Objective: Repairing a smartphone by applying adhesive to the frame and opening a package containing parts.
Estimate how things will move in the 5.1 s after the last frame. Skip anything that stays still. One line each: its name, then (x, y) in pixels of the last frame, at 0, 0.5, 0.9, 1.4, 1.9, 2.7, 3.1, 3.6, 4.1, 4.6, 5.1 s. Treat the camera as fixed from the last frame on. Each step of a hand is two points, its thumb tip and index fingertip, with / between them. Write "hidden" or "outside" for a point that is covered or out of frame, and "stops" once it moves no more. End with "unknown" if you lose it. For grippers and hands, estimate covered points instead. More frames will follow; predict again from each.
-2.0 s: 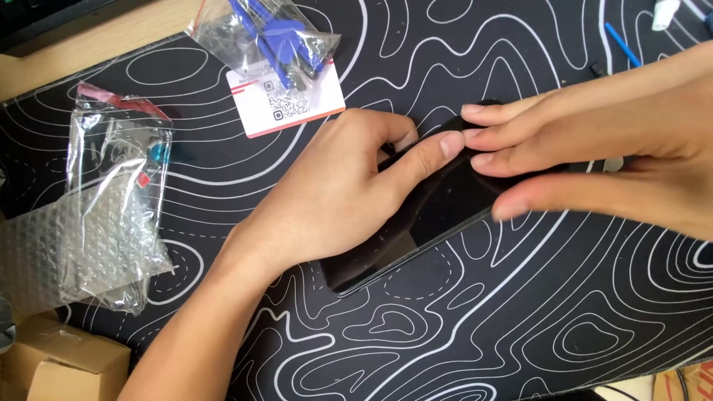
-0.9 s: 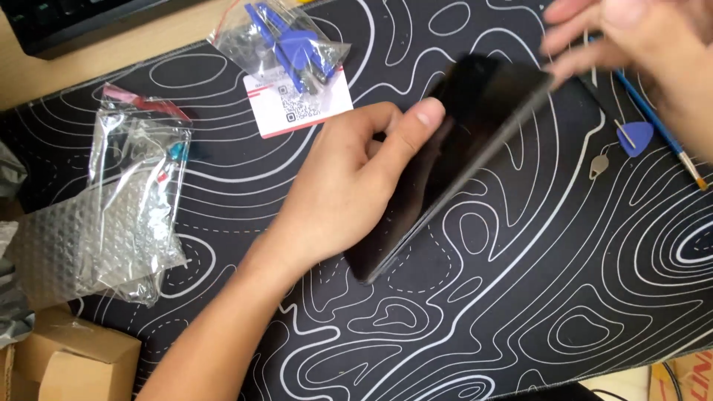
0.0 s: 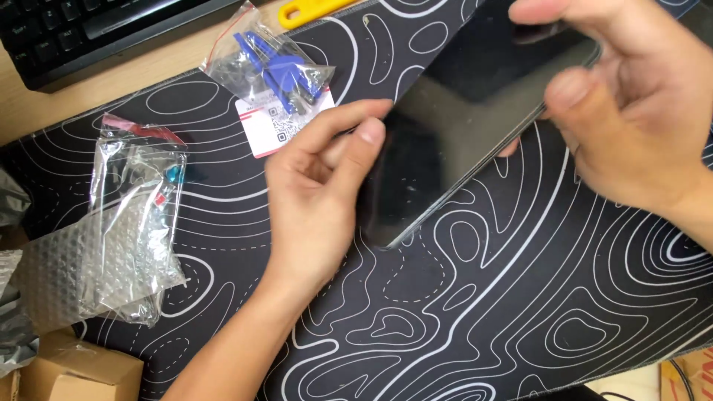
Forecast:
black smartphone with gray frame: (468, 117) (437, 139) (417, 136) (413, 137) (411, 150) (425, 164) (420, 173) (417, 175) (447, 202) (467, 163) (474, 138)
left hand: (382, 131)/(393, 115) (298, 107)/(363, 120) (265, 102)/(355, 110) (257, 103)/(351, 114) (259, 92)/(362, 117) (264, 88)/(378, 123) (286, 86)/(386, 122) (280, 83)/(392, 127) (319, 81)/(432, 143) (371, 116)/(404, 148) (366, 116)/(414, 119)
right hand: (552, 86)/(522, 20) (515, 136)/(513, 22) (491, 160)/(496, 21) (479, 176)/(487, 18) (513, 84)/(475, 51) (502, 109)/(459, 94) (410, 293)/(361, 186) (455, 245)/(426, 121) (448, 260)/(382, 160) (462, 230)/(466, 105) (469, 204)/(481, 83)

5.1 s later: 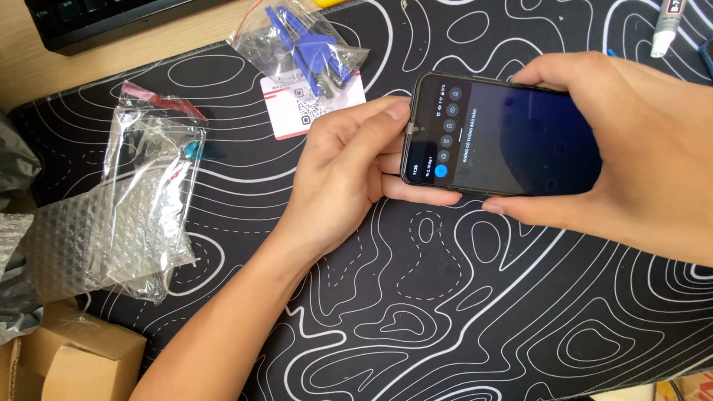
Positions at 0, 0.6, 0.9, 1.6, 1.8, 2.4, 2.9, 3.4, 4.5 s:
black smartphone with gray frame: (510, 138) (510, 135) (511, 136) (512, 135) (512, 137) (511, 129) (526, 188) (518, 206) (532, 185)
left hand: (404, 106)/(450, 113) (405, 105)/(453, 113) (405, 105)/(453, 114) (406, 109)/(452, 115) (406, 113)/(451, 109) (423, 121)/(450, 109) (476, 224)/(488, 163) (449, 202)/(491, 181) (477, 217)/(490, 162)
right hand: (495, 206)/(520, 81) (499, 207)/(530, 77) (500, 208)/(527, 80) (501, 205)/(534, 75) (501, 202)/(532, 88) (511, 192)/(539, 59) (556, 231)/(494, 141) (506, 232)/(487, 178) (618, 165)/(570, 152)

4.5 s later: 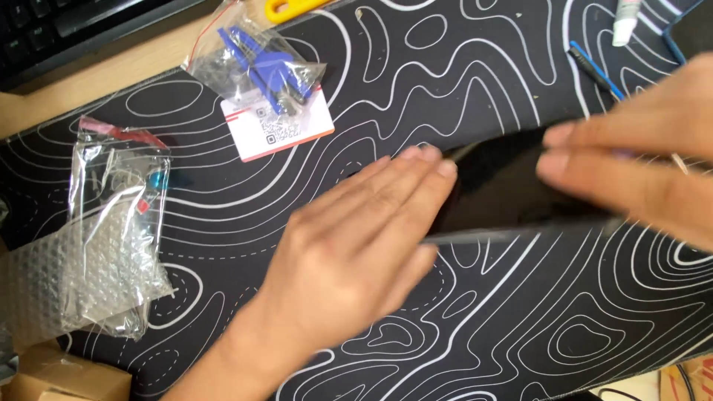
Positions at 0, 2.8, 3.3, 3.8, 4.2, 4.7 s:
black smartphone with gray frame: (496, 187) (446, 160) (467, 174) (465, 174) (411, 115) (451, 190)
left hand: (443, 224)/(447, 169) (422, 133)/(453, 94) (402, 143)/(462, 101) (400, 155)/(461, 103) (456, 131)/(484, 84) (421, 185)/(411, 171)

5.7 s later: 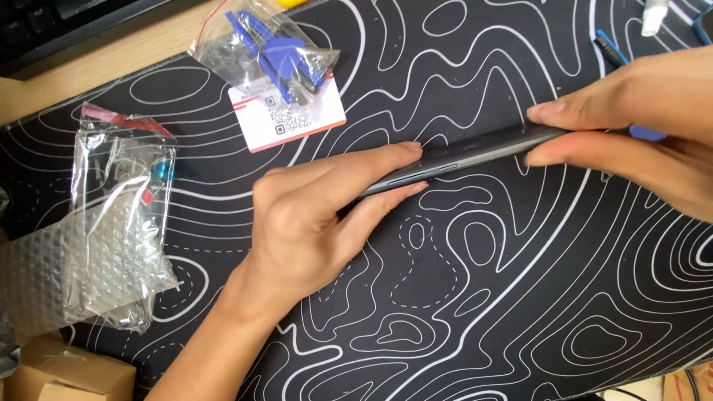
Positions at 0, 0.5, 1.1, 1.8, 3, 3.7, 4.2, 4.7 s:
black smartphone with gray frame: (457, 158) (462, 157) (417, 167) (422, 158) (407, 160) (403, 153) hidden hidden
left hand: (416, 193)/(411, 152) (411, 193)/(406, 150) (399, 191)/(401, 151) (400, 188)/(401, 149) (400, 181)/(386, 140) (253, 100)/(357, 116) (280, 25)/outside outside
right hand: (540, 169)/(533, 123) (594, 151)/(538, 121) (393, 197)/(479, 152) (424, 181)/(502, 127) (411, 151)/(420, 138) (433, 116)/(477, 113) (369, 81)/(346, 70) (532, 3)/outside

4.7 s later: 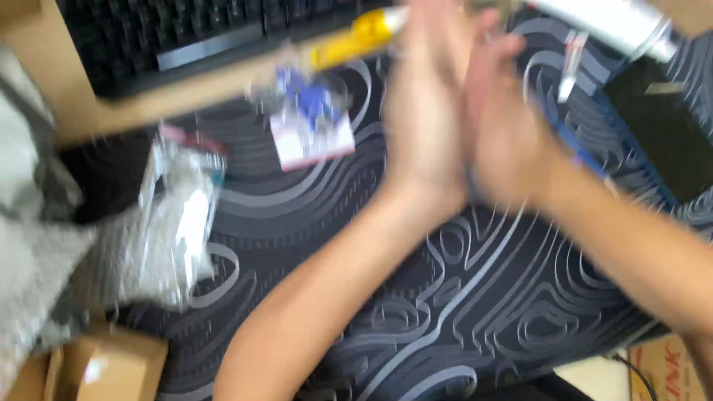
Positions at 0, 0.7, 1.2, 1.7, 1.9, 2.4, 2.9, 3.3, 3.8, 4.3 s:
black smartphone with gray frame: hidden (450, 61) (422, 17) (474, 41) (404, 10) (476, 155) (517, 125) (508, 128) (535, 155) (544, 194)
left hand: outside outside outside (433, 31)/(463, 1) outside (429, 162)/(400, 171) (365, 147)/(321, 159) (513, 147)/(433, 134) (513, 195)/(433, 183) (497, 188)/(444, 218)

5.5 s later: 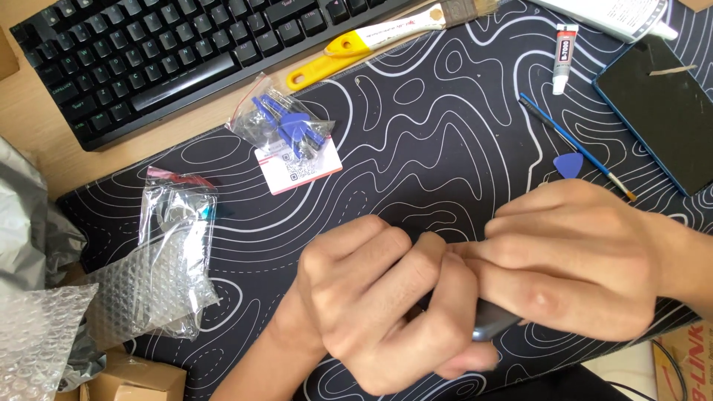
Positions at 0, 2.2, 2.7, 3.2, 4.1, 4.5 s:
black smartphone with gray frame: (474, 312) (523, 250) (523, 250) (458, 230) (393, 231) (393, 231)
large B-7000 adhesive tube: (607, 11) outside outside outside (519, 114) (515, 113)
right hand: (484, 315)/(465, 268) (581, 13)/(529, 3) (560, 42)/(524, 32) (533, 95)/(509, 59) (452, 189)/(472, 107) (460, 181)/(476, 108)

